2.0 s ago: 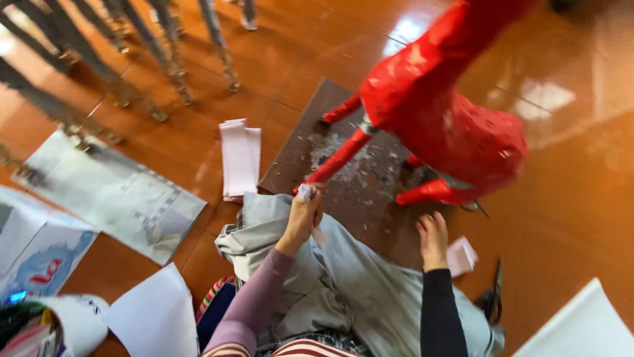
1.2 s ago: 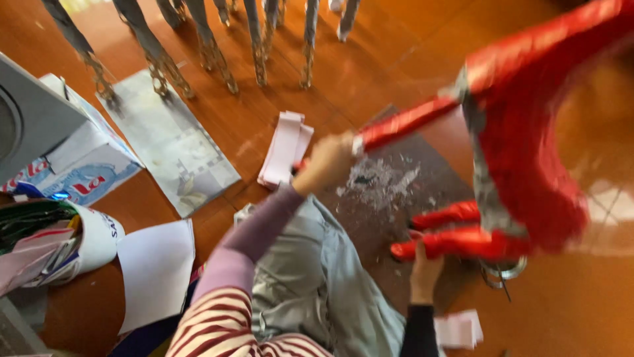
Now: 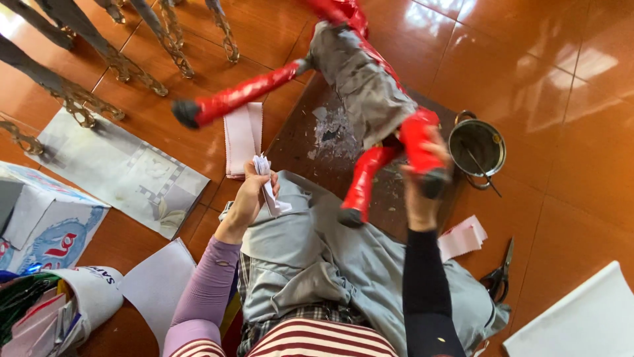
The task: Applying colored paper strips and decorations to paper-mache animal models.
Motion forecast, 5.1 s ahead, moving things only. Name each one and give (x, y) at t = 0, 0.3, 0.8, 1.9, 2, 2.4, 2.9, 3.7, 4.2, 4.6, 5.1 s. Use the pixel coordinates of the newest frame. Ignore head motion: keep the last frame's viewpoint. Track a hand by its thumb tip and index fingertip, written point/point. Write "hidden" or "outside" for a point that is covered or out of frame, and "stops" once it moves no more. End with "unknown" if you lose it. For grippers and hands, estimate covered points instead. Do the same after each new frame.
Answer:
red paper-mache horse: (365, 84) (386, 127) (392, 115) (391, 112) (391, 109) (392, 105) (373, 101) (368, 80) (373, 88) stops
crumpled white paper wad: (266, 180) (333, 164) (400, 187) hidden hidden hidden hidden hidden hidden hidden hidden
left hand: (265, 177)/(264, 166) (329, 174)/(330, 158) (398, 191)/(401, 179) (393, 188)/(391, 187) (394, 182)/(394, 180) (409, 183)/(425, 144) (259, 140)/(273, 133) (352, 184)/(369, 192) (352, 318)/(348, 318) (360, 272)/(364, 270) (378, 254)/(385, 238)
right hand: (400, 165)/(422, 146) (461, 230)/(466, 209) (453, 220)/(457, 203) (447, 210)/(456, 197) (446, 210)/(455, 197) (443, 209)/(452, 193) (393, 182)/(417, 160) (432, 244)/(436, 249) (443, 255)/(445, 255) (469, 253)/(461, 266) (442, 228)/(443, 232)

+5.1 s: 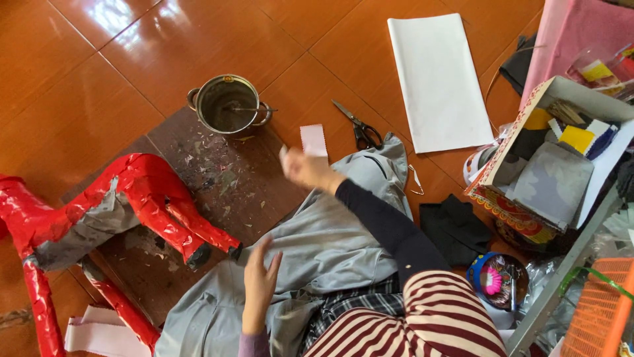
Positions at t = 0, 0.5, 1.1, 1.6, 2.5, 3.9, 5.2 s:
red paper strip with white back: (287, 159) (303, 217) (288, 195) (287, 203) (284, 204) (287, 196) (291, 200)
short red paper piece with pale back: (287, 159) (305, 217) (337, 137) (333, 143) (328, 155) stops
thin glue brush: (253, 109) (253, 109) (253, 109) (250, 100) (253, 134) (308, 227) (270, 192)
left hand: (278, 253)/(268, 236) (284, 220)/(276, 213) (283, 205)/(287, 207) (293, 208)/(291, 208) (288, 210)/(284, 206) (289, 211)/(296, 205) (293, 214)/(302, 208)
right hand: (287, 170)/(291, 169) (296, 209)/(295, 207) (330, 111)/(330, 107) (280, 119)/(267, 114) (280, 147)/(273, 155) (349, 233)/(340, 225) (303, 203)/(293, 195)

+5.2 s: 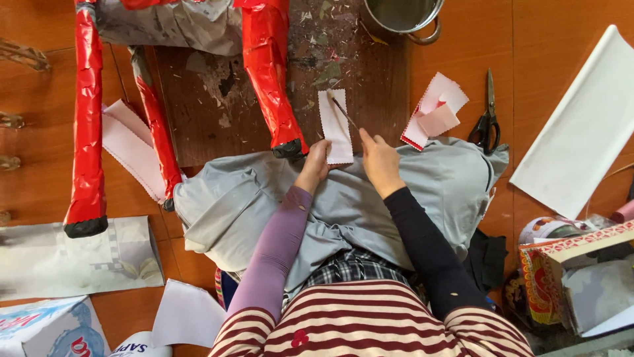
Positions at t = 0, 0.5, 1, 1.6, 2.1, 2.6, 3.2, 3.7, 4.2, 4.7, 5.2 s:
red paper-mache horse: (173, 15) (173, 15) (173, 15) (173, 15) outside outside (270, 61) outside outside outside outside
red paper strip with white back: (335, 126) (337, 123) (336, 127) (351, 163) (360, 173) (344, 219) (308, 94) outside outside outside outside
thin glue brush: (347, 116) (405, 13) stops
left hand: (328, 141)/(338, 141) (328, 124)/(341, 122) (320, 125)/(336, 117) (320, 128)/(297, 101) (198, 33)/outside (220, 116)/(139, 33) (282, 154)/(232, 97) outside outside (269, 1)/outside (278, 17)/outside
right hand: (362, 146)/(359, 131) (425, 55)/(434, 23) (377, 160)/(356, 151) (379, 174)/(375, 172) (376, 188)/(372, 183) (356, 233)/(355, 231) (330, 20)/(338, 17) outside outside (308, 38)/outside (309, 66)/(302, 32)

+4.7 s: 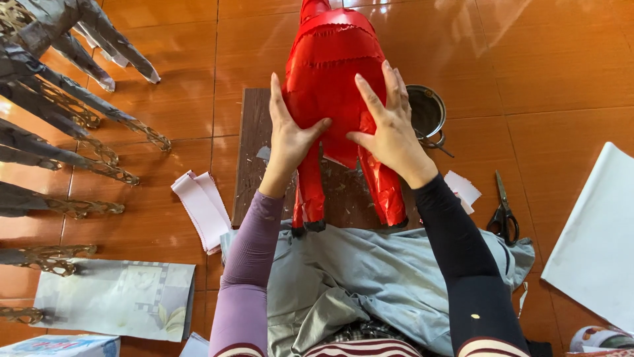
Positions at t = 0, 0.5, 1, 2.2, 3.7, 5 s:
red paper-mache horse: (335, 79) (343, 87) (348, 88) (337, 81) (322, 69) (317, 61)
red paper strip with white back: (340, 111) (343, 105) (353, 97) hidden hidden hidden
left hand: (330, 120)/(270, 71) (333, 127)/(286, 76) (341, 121)/(300, 75) (337, 116)/(297, 71) (334, 115)/(300, 68) (330, 112)/(293, 66)
right hand: (349, 138)/(357, 78) (348, 149)/(344, 129) (348, 150)/(344, 128) (342, 123)/(342, 115) (339, 112)/(329, 116) (318, 112)/(321, 101)

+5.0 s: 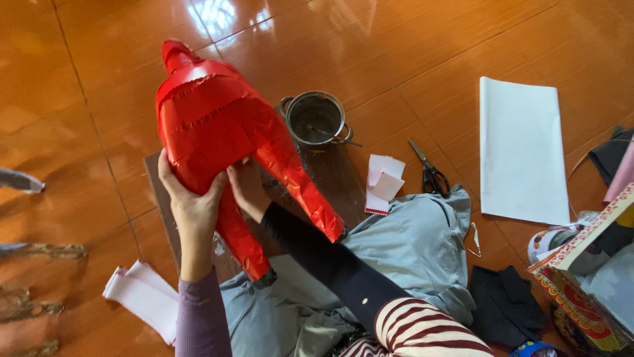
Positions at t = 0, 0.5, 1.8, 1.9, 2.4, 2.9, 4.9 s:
red paper-mache horse: (213, 114) (201, 132) (206, 129) (212, 126) (250, 144) (244, 150) (252, 121)
left hand: (223, 173)/(163, 150) (208, 180)/(141, 161) (216, 233)/(197, 231) (194, 239)/(174, 240) (230, 243)/(215, 244) (228, 239)/(215, 243) (132, 262)/(81, 258)
right hand: (227, 167)/(225, 156) (274, 124)/(267, 106) (281, 298)/(266, 257) (293, 249)/(292, 225) (302, 196)/(302, 190) (302, 196)/(303, 189) (327, 235)/(325, 208)

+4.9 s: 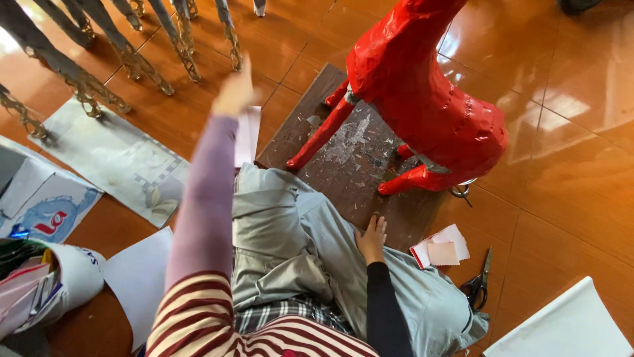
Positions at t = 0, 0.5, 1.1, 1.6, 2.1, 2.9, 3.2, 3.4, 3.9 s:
red paper-mache horse: (431, 109) (431, 109) (431, 109) (432, 131) (429, 127) (423, 115) (426, 132) (428, 133) (421, 127)
right hand: (355, 230)/(375, 214) (358, 236)/(376, 220) (360, 231)/(376, 216) (358, 233)/(371, 221) (338, 117)/(357, 101) (328, 104)/(351, 93) (363, 199)/(364, 200) (380, 208)/(390, 207) (378, 189)/(405, 192)

